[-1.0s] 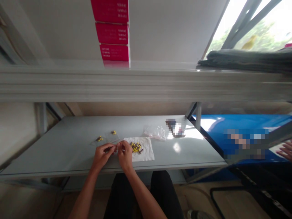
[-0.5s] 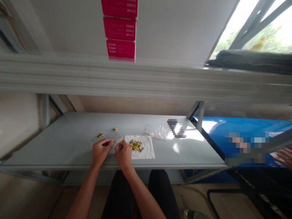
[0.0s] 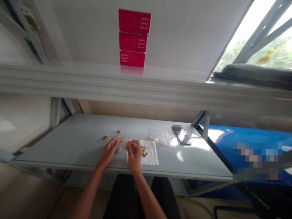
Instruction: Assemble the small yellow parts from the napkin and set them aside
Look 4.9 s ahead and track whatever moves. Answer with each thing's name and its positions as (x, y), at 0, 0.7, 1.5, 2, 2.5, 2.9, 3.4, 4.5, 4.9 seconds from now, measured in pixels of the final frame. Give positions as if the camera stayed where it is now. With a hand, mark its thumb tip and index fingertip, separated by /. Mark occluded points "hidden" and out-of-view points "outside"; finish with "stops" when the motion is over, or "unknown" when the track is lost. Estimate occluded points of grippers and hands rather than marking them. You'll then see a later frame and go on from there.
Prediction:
small clear zip bag: (122, 147) (138, 146) (143, 144) (141, 144) (156, 139) hidden hidden hidden hidden
small clear zip bag: (120, 134) (120, 134) (120, 134) (120, 134) (120, 134) (116, 140) (119, 145) (119, 148) (122, 145)
left hand: (119, 141)/(121, 137) (134, 142)/(131, 134) (136, 136)/(135, 130) (136, 140)/(136, 137) (117, 143)/(121, 141) (117, 142)/(116, 138) (120, 145)/(119, 140) (116, 144)/(116, 146) (115, 142)/(116, 138)
right hand: (129, 144)/(128, 145) (145, 142)/(142, 142) (144, 144)/(143, 146) (145, 143)/(144, 146) (163, 139)/(169, 137) (132, 146)/(128, 144) (123, 145)/(119, 147) (123, 149)/(122, 151) (128, 145)/(125, 144)

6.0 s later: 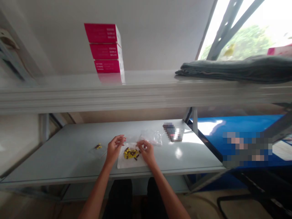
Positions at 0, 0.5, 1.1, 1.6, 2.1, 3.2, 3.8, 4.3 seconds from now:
small clear zip bag: (98, 148) (98, 148) (101, 150) (108, 151) (106, 152) (127, 146) (129, 145) (147, 138)
left hand: (124, 139)/(124, 137) (103, 154)/(105, 154) (104, 154)/(104, 151) (107, 155)/(103, 155) (102, 155)/(100, 159) (123, 142)/(119, 137) (125, 140)/(124, 139) (123, 145)/(125, 144)

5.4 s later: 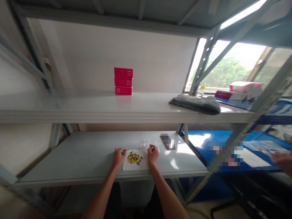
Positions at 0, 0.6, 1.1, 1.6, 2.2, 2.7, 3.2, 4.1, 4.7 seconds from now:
small clear zip bag: (147, 145) (147, 146) (147, 145) outside (126, 185) (129, 172) (128, 170) (127, 166) (127, 167)
left hand: (126, 153)/(128, 150) (124, 150)/(125, 148) (124, 148)/(125, 147) outside/(139, 213) (126, 176)/(129, 174) (132, 163)/(132, 161) (127, 161)/(128, 160) stops
right hand: (151, 147)/(150, 146) (151, 148)/(149, 145) (151, 146)/(148, 143) outside/(135, 216) (141, 166)/(139, 166) (137, 160)/(136, 162) (139, 159)/(135, 159) (133, 158)/(131, 160) (130, 161)/(128, 162)

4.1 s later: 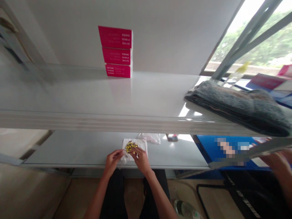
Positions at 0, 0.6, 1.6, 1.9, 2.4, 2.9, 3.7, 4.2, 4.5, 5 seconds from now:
small clear zip bag: (125, 158) (125, 159) (127, 165) (125, 163) (125, 162) (123, 165) (122, 161) stops
left hand: (124, 153)/(124, 151) (124, 153)/(124, 152) (124, 158)/(123, 159) (124, 156)/(126, 156) (124, 156)/(126, 153) (125, 158)/(127, 154) (123, 154)/(123, 152) (124, 154)/(124, 152) (124, 155)/(125, 153) (122, 152)/(123, 152)
right hand: (131, 153)/(129, 153) (127, 155)/(124, 156) (130, 158)/(128, 161) (139, 151)/(137, 152) (131, 153)/(130, 154) (126, 158)/(125, 160) (136, 151)/(134, 152) (135, 151)/(133, 152) (128, 155)/(127, 156) (137, 151)/(134, 150)

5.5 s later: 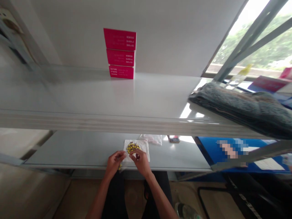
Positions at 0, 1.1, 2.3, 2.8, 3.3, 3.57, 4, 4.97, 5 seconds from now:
small clear zip bag: (123, 162) (121, 161) (122, 162) (131, 211) (134, 170) (132, 165) stops
left hand: (125, 155)/(125, 154) (122, 153)/(121, 152) (124, 154)/(123, 153) (121, 153)/(123, 153) (126, 157)/(128, 158) (130, 160)/(130, 161) (129, 156)/(129, 157) stops
right hand: (132, 155)/(130, 156) (135, 155)/(130, 151) (128, 158)/(125, 159) (133, 190)/(135, 194) (138, 170)/(135, 170) (136, 161)/(134, 158) (133, 157)/(132, 157) (132, 158)/(132, 160) (132, 158)/(132, 160)

